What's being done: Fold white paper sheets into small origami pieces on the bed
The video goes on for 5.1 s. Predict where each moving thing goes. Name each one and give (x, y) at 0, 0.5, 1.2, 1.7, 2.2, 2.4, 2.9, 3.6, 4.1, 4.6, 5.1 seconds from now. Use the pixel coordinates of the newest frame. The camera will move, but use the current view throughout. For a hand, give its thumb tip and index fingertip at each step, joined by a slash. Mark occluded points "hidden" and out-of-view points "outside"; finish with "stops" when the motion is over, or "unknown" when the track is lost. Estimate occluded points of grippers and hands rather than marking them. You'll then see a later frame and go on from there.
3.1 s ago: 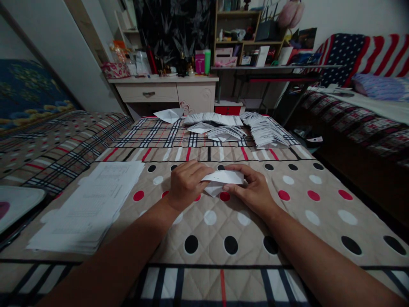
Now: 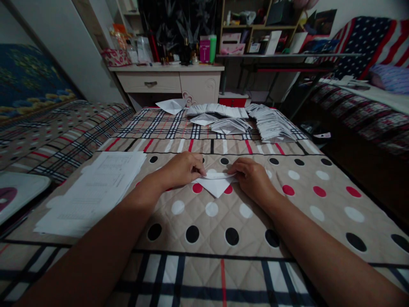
white folded paper: (215, 183) (216, 183) (217, 176) (218, 173) (216, 172) (216, 174) (221, 179) (221, 181) (215, 184) (212, 179) (213, 181)
left hand: (200, 173)/(206, 178) (208, 179)/(201, 182) (215, 170)/(209, 167) (219, 170)/(215, 166) (200, 164)/(201, 162) (205, 168)/(207, 168) (214, 176)/(214, 176) (216, 180)/(216, 185) (212, 178)/(208, 179) (205, 172)/(202, 173) (200, 171)/(196, 173)
right hand: (239, 173)/(228, 176) (233, 177)/(230, 179) (229, 172)/(232, 172) (232, 175)/(235, 178) (233, 177)/(235, 181) (231, 178)/(232, 182) (229, 179)/(230, 183) (223, 182)/(223, 186) (226, 181)/(227, 186) (230, 179)/(231, 184) (230, 179)/(230, 182)

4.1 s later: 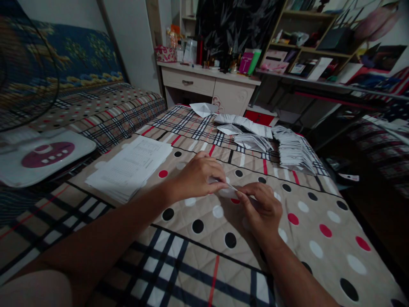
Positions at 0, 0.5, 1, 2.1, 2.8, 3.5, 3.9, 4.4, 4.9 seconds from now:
white folded paper: (229, 191) (228, 186) (229, 188) (242, 183) (238, 192) (241, 197) (241, 196) (246, 197) (244, 195)
left hand: (228, 185)/(224, 185) (224, 178)/(220, 179) (219, 176)/(216, 177) (227, 180)/(227, 184) (229, 189)/(228, 191) (238, 191)/(240, 193) (238, 189)/(240, 193) (240, 194)/(239, 193) (240, 192)/(240, 194)
right hand: (239, 192)/(239, 197) (243, 191)/(243, 195) (243, 191)/(243, 194) (268, 185)/(267, 181) (251, 191)/(254, 180) (247, 194)/(244, 191) (250, 192)/(244, 189) (245, 193)/(242, 189) (245, 193)/(240, 188)

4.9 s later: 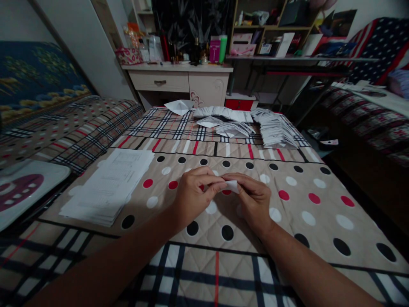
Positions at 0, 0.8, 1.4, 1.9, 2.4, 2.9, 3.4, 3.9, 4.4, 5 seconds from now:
white folded paper: (230, 185) (226, 186) (224, 186) (216, 178) (198, 176) (211, 163) (219, 189) (212, 180) (212, 176) (215, 179)
left hand: (226, 183)/(227, 185) (221, 184)/(219, 191) (220, 188)/(216, 193) (203, 163)/(196, 168) (178, 144)/(169, 161) (222, 172)/(219, 175) (211, 194)/(209, 202) (199, 170)/(201, 170) (201, 170)/(207, 166) (199, 168)/(211, 170)
right hand: (230, 183)/(224, 179) (224, 188)/(221, 185) (228, 186)/(227, 193) (241, 170)/(241, 179) (221, 184)/(224, 189) (225, 188)/(225, 195) (230, 177)/(236, 160) (229, 176)/(234, 185) (226, 178)/(228, 180) (229, 177)/(227, 186)

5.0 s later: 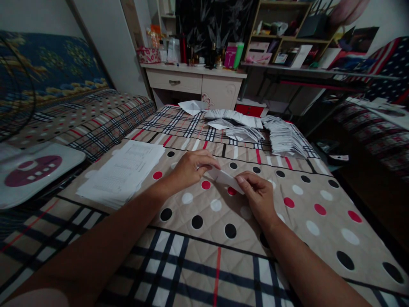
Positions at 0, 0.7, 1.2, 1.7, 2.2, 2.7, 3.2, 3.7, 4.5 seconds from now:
white folded paper: (223, 177) (227, 181) (227, 179) (231, 182) (229, 183) (231, 184) (228, 175) (226, 182) (227, 185)
left hand: (208, 165)/(221, 169) (211, 168)/(226, 172) (217, 171)/(223, 174) (224, 179)/(223, 183) (221, 187)/(227, 187) (219, 186)/(226, 187) (224, 178)/(222, 179) (227, 186)/(222, 181) (224, 178)/(225, 170)
right hand: (238, 177)/(234, 186) (234, 180)/(232, 187) (232, 179)/(230, 181) (233, 183)/(236, 189) (234, 181)/(232, 181) (236, 181)/(239, 186) (241, 169)/(239, 165) (233, 176)/(232, 181) (229, 175)/(240, 189)

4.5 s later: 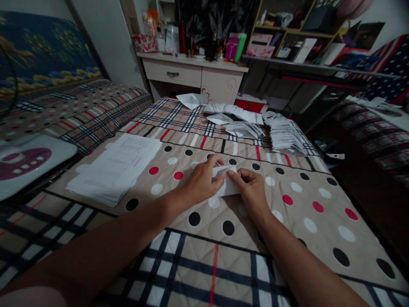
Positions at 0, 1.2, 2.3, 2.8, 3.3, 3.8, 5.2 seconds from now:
white folded paper: (226, 182) (226, 183) (224, 186) (231, 172) (224, 177) (225, 169) (229, 187)
left hand: (223, 175)/(224, 166) (224, 171)/(226, 172) (230, 178)/(226, 170) (223, 171)/(221, 167) (209, 179)/(209, 176) unknown
right hand: (228, 171)/(239, 186) (229, 172)/(232, 184) (229, 172)/(228, 177) (252, 163)/(242, 160) (232, 174)/(227, 164) (232, 173)/(232, 171) (233, 169)/(233, 182)

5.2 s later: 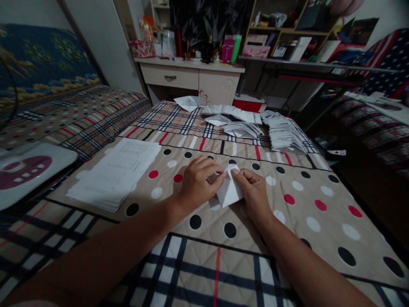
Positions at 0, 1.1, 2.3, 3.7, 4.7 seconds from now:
white folded paper: (229, 188) (231, 192) (218, 188) (221, 193) (216, 179)
left hand: (224, 173)/(225, 176) (233, 188)/(224, 188) (221, 191)/(212, 182) (226, 174)/(226, 181) (219, 163)/(216, 168)
right hand: (232, 170)/(234, 183) (235, 172)/(235, 184) (222, 183)/(227, 181) (232, 175)/(233, 181) (221, 178)/(225, 184)

